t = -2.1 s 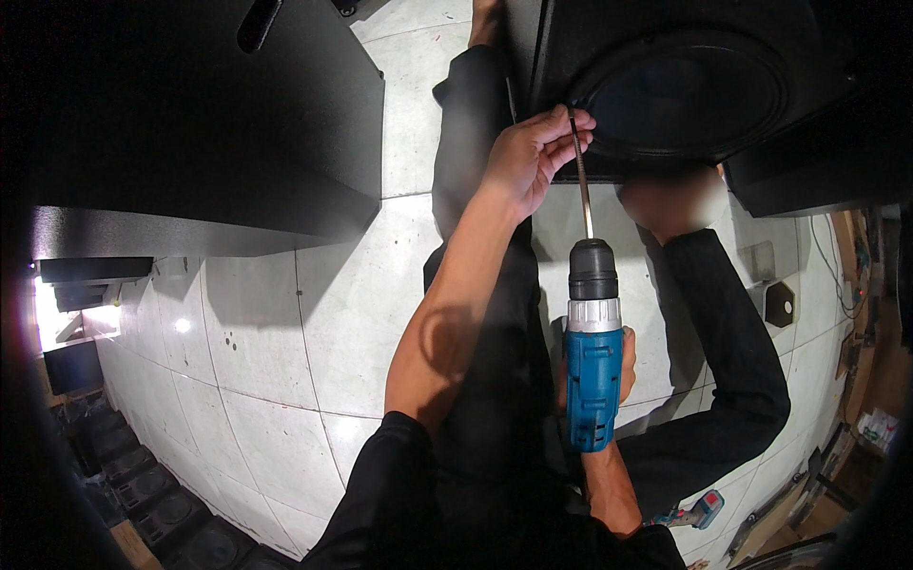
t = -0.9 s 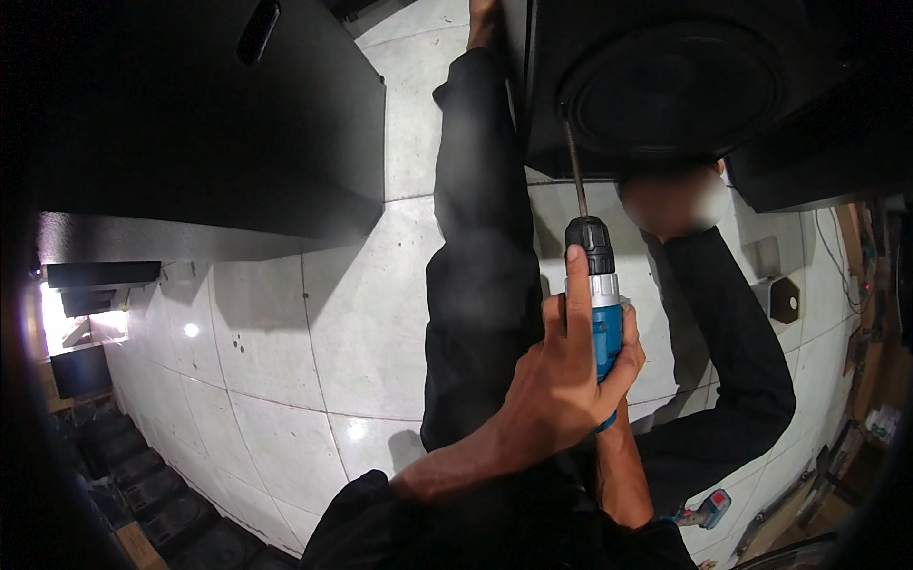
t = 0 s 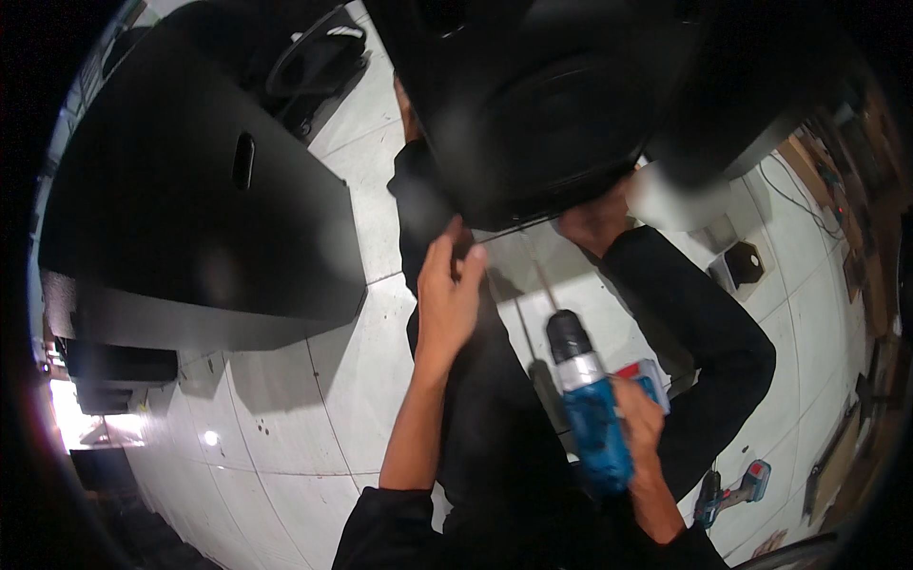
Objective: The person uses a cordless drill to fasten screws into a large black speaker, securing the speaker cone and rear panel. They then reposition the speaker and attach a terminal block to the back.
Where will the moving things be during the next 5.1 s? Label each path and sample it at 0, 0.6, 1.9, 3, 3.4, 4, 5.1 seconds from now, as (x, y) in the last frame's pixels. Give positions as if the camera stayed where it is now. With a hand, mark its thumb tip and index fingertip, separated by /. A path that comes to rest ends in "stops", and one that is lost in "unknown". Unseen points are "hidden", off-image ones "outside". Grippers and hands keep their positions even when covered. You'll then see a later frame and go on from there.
blue cordless drill with silver collar: (592, 413) (773, 415) (677, 458) hidden hidden hidden hidden
large black speaker cabinet: (542, 93) (519, 69) hidden outside outside hidden outside
left hand: (479, 252)/(451, 222) (462, 214)/(447, 177) unknown
right hand: (596, 408)/(605, 381) (751, 431)/(775, 410) (671, 420)/(682, 398) outside unknown

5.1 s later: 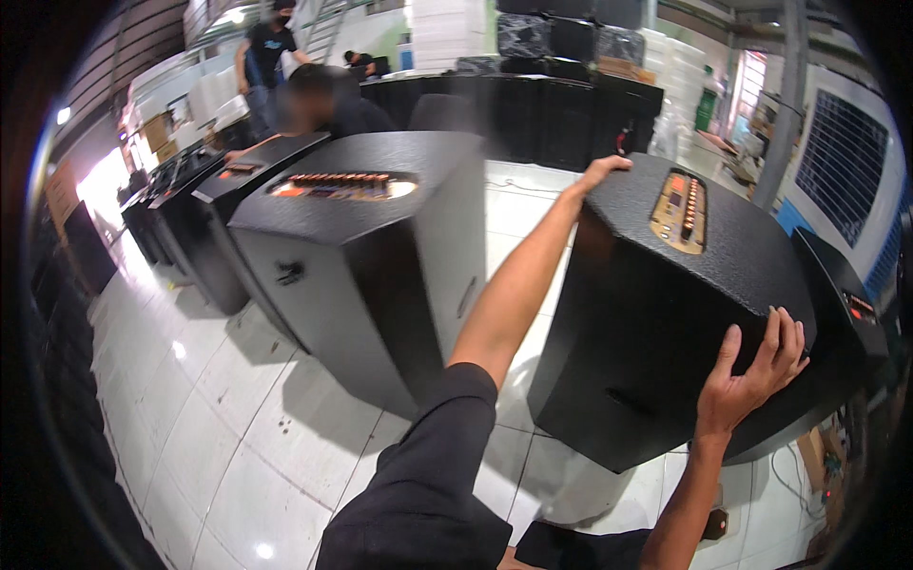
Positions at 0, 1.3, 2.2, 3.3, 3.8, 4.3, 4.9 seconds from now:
large black speaker cabinet: (663, 313) (751, 323) (762, 331) (564, 456) stops
large black speaker cabinet: (371, 264) (371, 264) (371, 264) (371, 264) (371, 264) (371, 264) (393, 269)
left hand: (626, 161)/(632, 174) (552, 176)/(561, 188) (567, 285)/(587, 284) (390, 447)/(402, 443) (310, 455)/(299, 436) (274, 299)/(289, 304) (304, 259)/(324, 258)
right hand: (737, 330)/(769, 307) (749, 341)/(780, 315) (735, 405)/(762, 370) (660, 525)/(652, 522) (552, 506)/(552, 502) (558, 529)/(569, 517) (568, 516)/(580, 503)

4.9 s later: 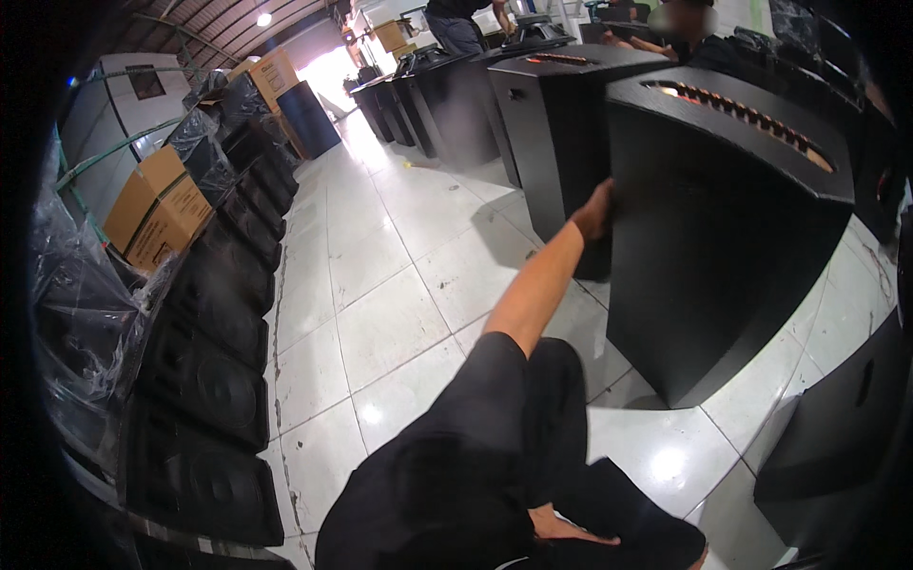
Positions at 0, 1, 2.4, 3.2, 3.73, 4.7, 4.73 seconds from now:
large black speaker cabinet: (713, 228) (704, 221) (817, 335) stops
small black terminal block: (690, 185) (690, 185) (690, 185) (780, 380) (780, 378) (755, 379) (758, 377)
left hand: (617, 177)/(635, 184) (613, 227)/(627, 226) (730, 374)/(744, 227) (778, 375)/(822, 271) (763, 382)/(769, 368) (752, 388)/(759, 367) (757, 384)/(760, 365)
right hand: (697, 551)/(711, 545) (807, 302)/(792, 289) (818, 437)/(838, 446) (792, 411)/(811, 415) (764, 418)/(803, 410) (763, 425)/(770, 427) (767, 424)/(778, 424)

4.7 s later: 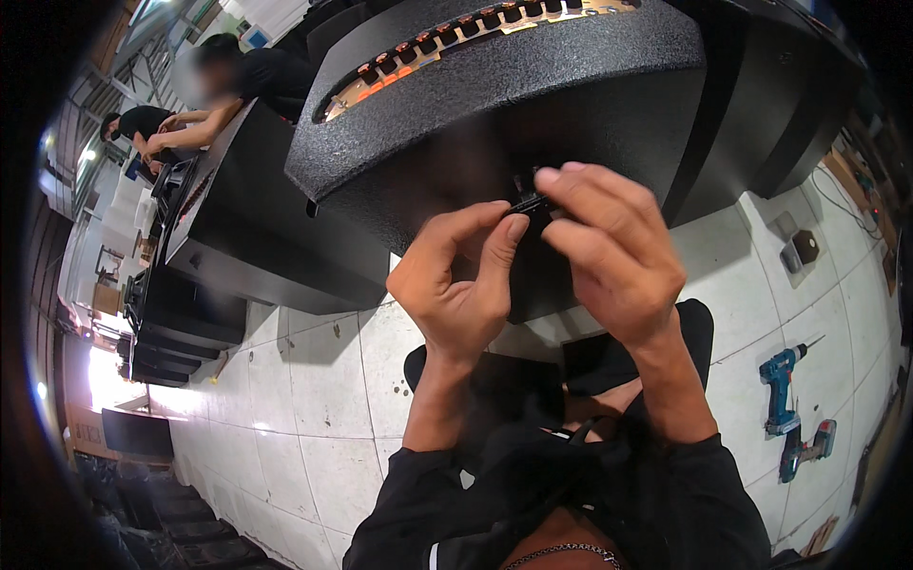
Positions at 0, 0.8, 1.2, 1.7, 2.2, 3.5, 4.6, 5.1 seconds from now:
large black speaker cabinet: (499, 142) (499, 142) (505, 128) (506, 192) (534, 157) (511, 160) stops
small black terminal block: (529, 201) (536, 177) (530, 170) (569, 127) (388, 142) (255, 182) (281, 156) (265, 157)
clear plastic box of screws: (799, 249) (799, 249) (799, 249) (799, 249) (799, 249) (737, 296) (728, 294) (728, 298)
left hand: (518, 219)/(500, 209) (497, 185)/(460, 184) (495, 166)/(425, 57) (534, 157)/(522, 12) (488, 137)/(483, 20) (397, 129)/(394, 37) (505, 145)/(474, 18) (491, 134)/(446, 32)
right hand: (564, 225)/(567, 217) (563, 173)/(588, 168) (558, 171)/(585, 164) (564, 159)/(596, 148) (639, 214)/(652, 205) (738, 309)/(741, 300) (710, 314)/(709, 309) (784, 435)/(787, 439)

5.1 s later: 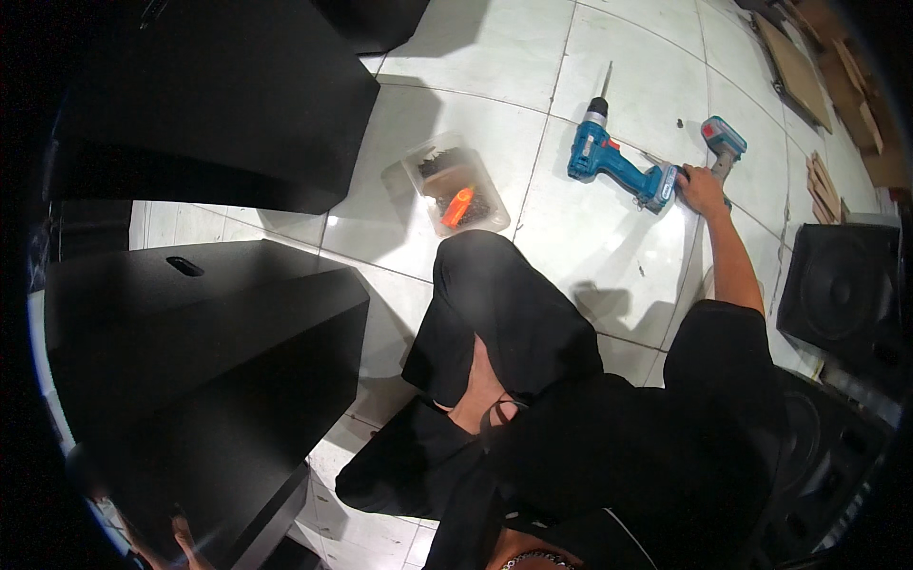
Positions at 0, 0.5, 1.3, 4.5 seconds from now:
dark teal cordless drill with black chuck: (712, 177) (653, 303) (611, 347) (611, 347)
small black terminal block: (178, 513) (180, 514) (177, 501) (147, 496)
right hand: (677, 175)/(686, 170) (620, 273)/(638, 264) (467, 193)/(469, 191) (584, 297)/(573, 279)

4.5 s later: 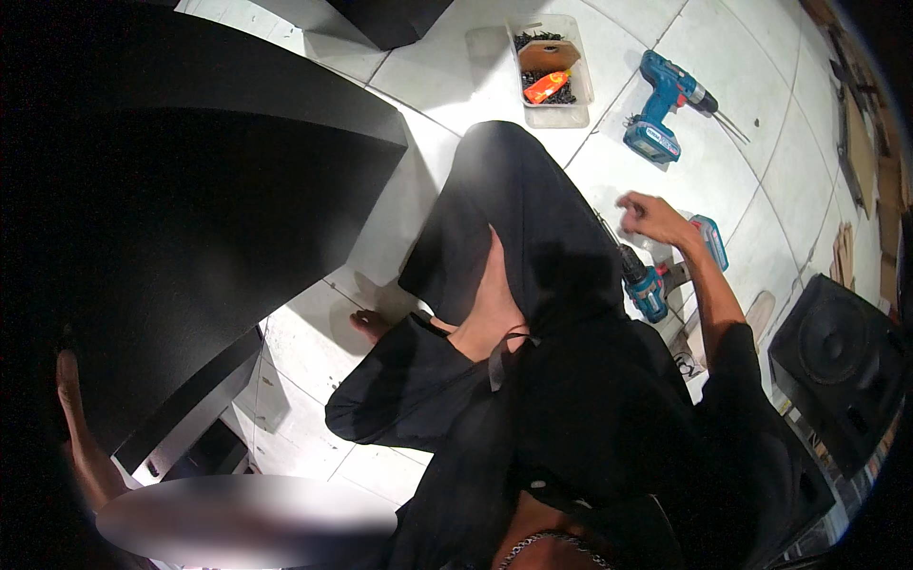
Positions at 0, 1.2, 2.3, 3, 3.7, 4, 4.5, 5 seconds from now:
dark teal cordless drill with black chuck: (656, 284) (633, 359) (476, 403) (468, 408) (494, 389) (510, 397) (499, 410) (492, 419)
small black terminal block: (66, 339) (67, 324) (80, 301) (78, 307) (70, 304) (71, 306) (56, 364) hidden
small black screw: hidden outside (85, 298) (82, 305) (81, 286) (123, 200) (111, 201) (99, 208)
right hand: (629, 233)/(621, 213) (596, 351)/(590, 301) (420, 436)/(384, 393) (413, 457)/(370, 388) (441, 462)/(397, 377) (461, 468)/(414, 380) (450, 476)/(409, 391) (434, 479)/(384, 390)

